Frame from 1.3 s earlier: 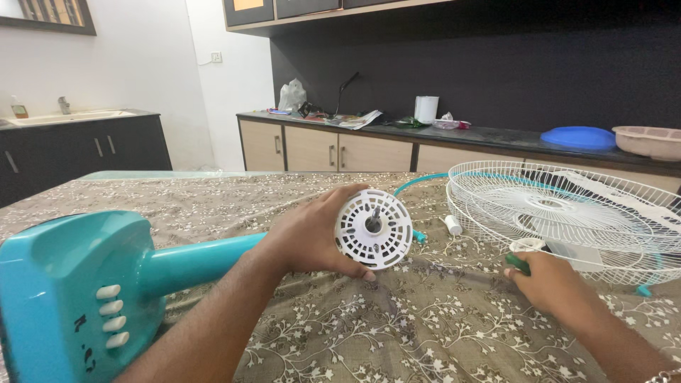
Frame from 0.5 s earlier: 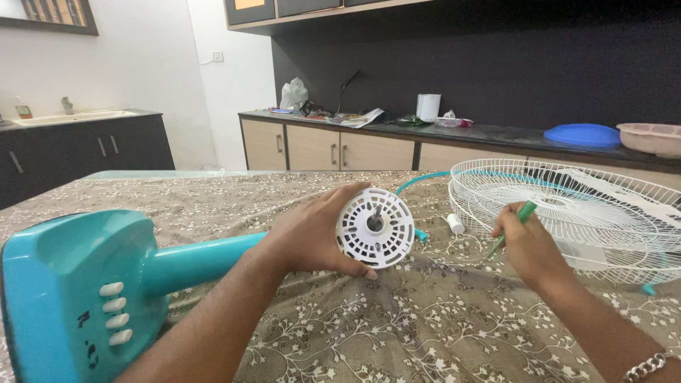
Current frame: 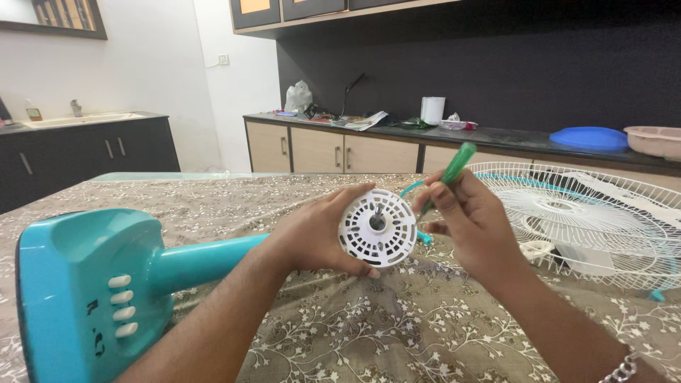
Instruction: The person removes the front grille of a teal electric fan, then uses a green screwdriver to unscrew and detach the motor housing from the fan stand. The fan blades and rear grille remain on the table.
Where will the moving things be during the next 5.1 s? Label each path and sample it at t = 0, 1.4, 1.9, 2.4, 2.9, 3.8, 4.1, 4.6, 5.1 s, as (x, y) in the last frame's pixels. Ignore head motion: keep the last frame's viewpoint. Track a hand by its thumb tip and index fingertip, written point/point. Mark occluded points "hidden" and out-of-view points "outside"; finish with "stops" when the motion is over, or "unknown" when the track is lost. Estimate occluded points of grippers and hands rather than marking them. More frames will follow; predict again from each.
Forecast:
green screwdriver: (445, 179) (418, 236) (423, 236) (403, 228) (394, 225) stops
right hand: (440, 187)/(425, 196) (399, 246)/(402, 230) (403, 245)/(406, 230) (389, 244)/(410, 192) (386, 232)/(383, 199) (395, 238)/(389, 204) (390, 236)/(380, 203) (388, 240)/(380, 203) (398, 236)/(384, 192)

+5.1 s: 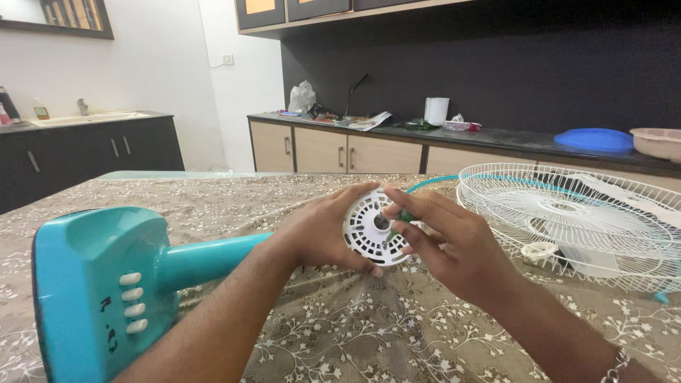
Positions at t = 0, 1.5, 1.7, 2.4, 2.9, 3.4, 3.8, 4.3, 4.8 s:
right hand: (401, 234)/(387, 191) (396, 239)/(385, 211) (395, 232)/(391, 207) (391, 239)/(380, 206) (400, 229)/(393, 204) (403, 232)/(392, 204) (392, 228)/(384, 193) (394, 229)/(384, 202) (391, 225)/(383, 201)

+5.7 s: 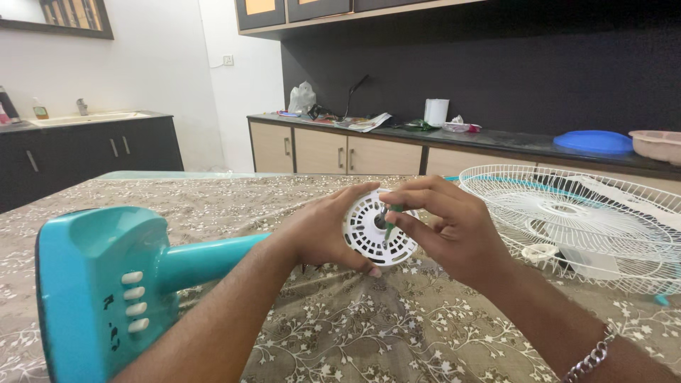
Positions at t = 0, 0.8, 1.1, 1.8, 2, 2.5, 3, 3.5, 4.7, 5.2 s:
green screwdriver: (392, 220) (398, 223) (397, 219) (395, 215) (405, 213) (402, 217) (389, 218) (395, 221) (400, 215) (400, 215)
right hand: (392, 223)/(382, 198) (396, 222)/(386, 192) (388, 233)/(381, 200) (392, 215)/(383, 181) (399, 217)/(394, 186) (392, 228)/(396, 194) (388, 231)/(375, 200) (390, 225)/(381, 201) (392, 223)/(381, 193) (402, 223)/(405, 187)

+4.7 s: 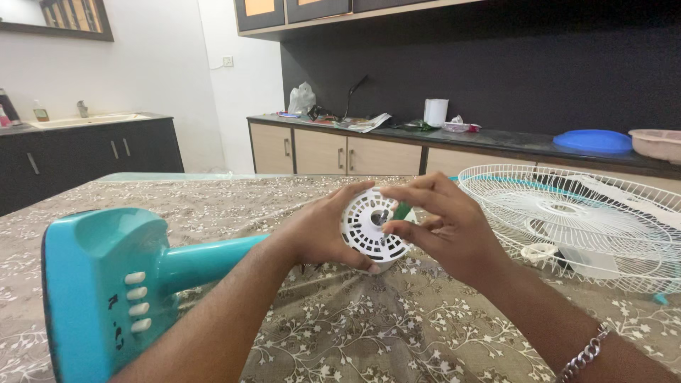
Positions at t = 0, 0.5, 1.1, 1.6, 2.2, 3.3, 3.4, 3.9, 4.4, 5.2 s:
teal fan stand with motor: (191, 266) (191, 265) (196, 262) (198, 259) (200, 259) (200, 259) (200, 260) (202, 259) (202, 257) (192, 252)
round white vented motor cover: (378, 224) (377, 224) (377, 245) (371, 265) (372, 266) (379, 279) (379, 281) (379, 276) (375, 263) (368, 236)
green screwdriver: (398, 216) (398, 216) (456, 240) (442, 253) (410, 212) (415, 220) (422, 223) (451, 249) (425, 277) (424, 242)
left hand: (370, 273)/(365, 184) (366, 273)/(366, 181) (361, 289)/(372, 201) (354, 300)/(374, 225) (379, 249)/(374, 234) (390, 273)/(378, 221) (391, 285)/(375, 223) (387, 270)/(372, 259) (379, 235)/(373, 235) (366, 193)/(366, 213)
right hand: (391, 224)/(379, 194) (400, 224)/(403, 188) (454, 209)/(438, 209) (448, 223)/(436, 231) (421, 179)/(421, 187) (422, 183)/(419, 206) (428, 194)/(425, 216) (478, 224)/(477, 236) (424, 242)/(424, 259) (444, 229)/(447, 237)

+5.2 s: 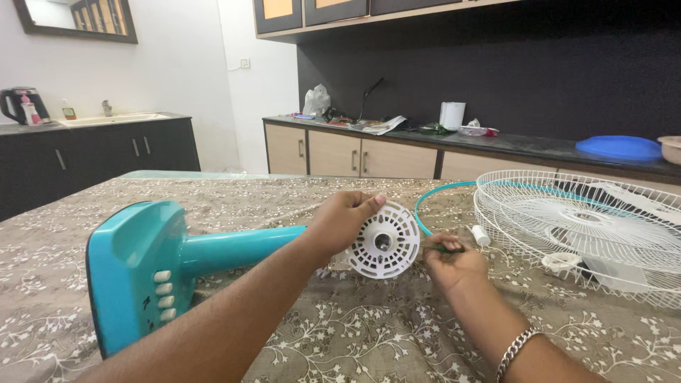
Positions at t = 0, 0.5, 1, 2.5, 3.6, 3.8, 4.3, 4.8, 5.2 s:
round white vented motor cover: (382, 240) (382, 242) (394, 278) (391, 199) (390, 241) (395, 244) (391, 244) (383, 263) (383, 273)
green screwdriver: (438, 248) (429, 252) (460, 260) hidden hidden hidden hidden hidden hidden
left hand: (382, 198)/(381, 217) (382, 199)/(381, 212) (399, 234)/(394, 245) (381, 216)/(382, 202) (373, 224)/(381, 226) (379, 236)/(384, 231) (373, 231)/(382, 226) (377, 242)/(381, 235) (382, 245)/(388, 240)
right hand: (460, 235)/(462, 243) (435, 239)/(441, 239) (455, 243)/(455, 249) (449, 213)/(410, 241) (420, 222)/(409, 222) (419, 218)/(405, 227) (438, 207)/(406, 226) (415, 244)/(384, 252) (411, 255)/(384, 271)

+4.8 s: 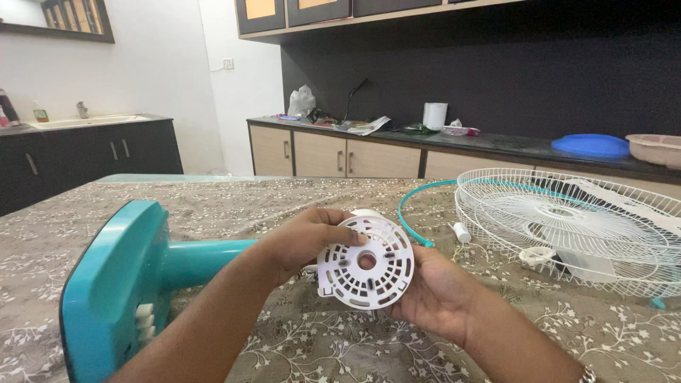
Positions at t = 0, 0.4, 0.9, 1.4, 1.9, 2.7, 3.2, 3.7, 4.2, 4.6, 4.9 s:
round white vented motor cover: (366, 262) (366, 272) (372, 270) (386, 277) (398, 261) (339, 216) (338, 218) (331, 216) stops
left hand: (359, 241)/(363, 234) (364, 244)/(371, 239) (372, 242)/(381, 245) (383, 251)/(394, 248) (394, 232)/(401, 228) (316, 207)/(312, 207) (315, 210)/(313, 209) (308, 209)/(306, 208) stops
right hand: (397, 242)/(367, 251) (393, 254)/(368, 270) (392, 255)/(376, 264) (409, 254)/(379, 268) (413, 261)/(387, 270) (359, 381)/(360, 326) (358, 374)/(350, 333) (356, 379)/(348, 339) outside/(345, 340) (362, 360)/(351, 329) (370, 366)/(354, 355)

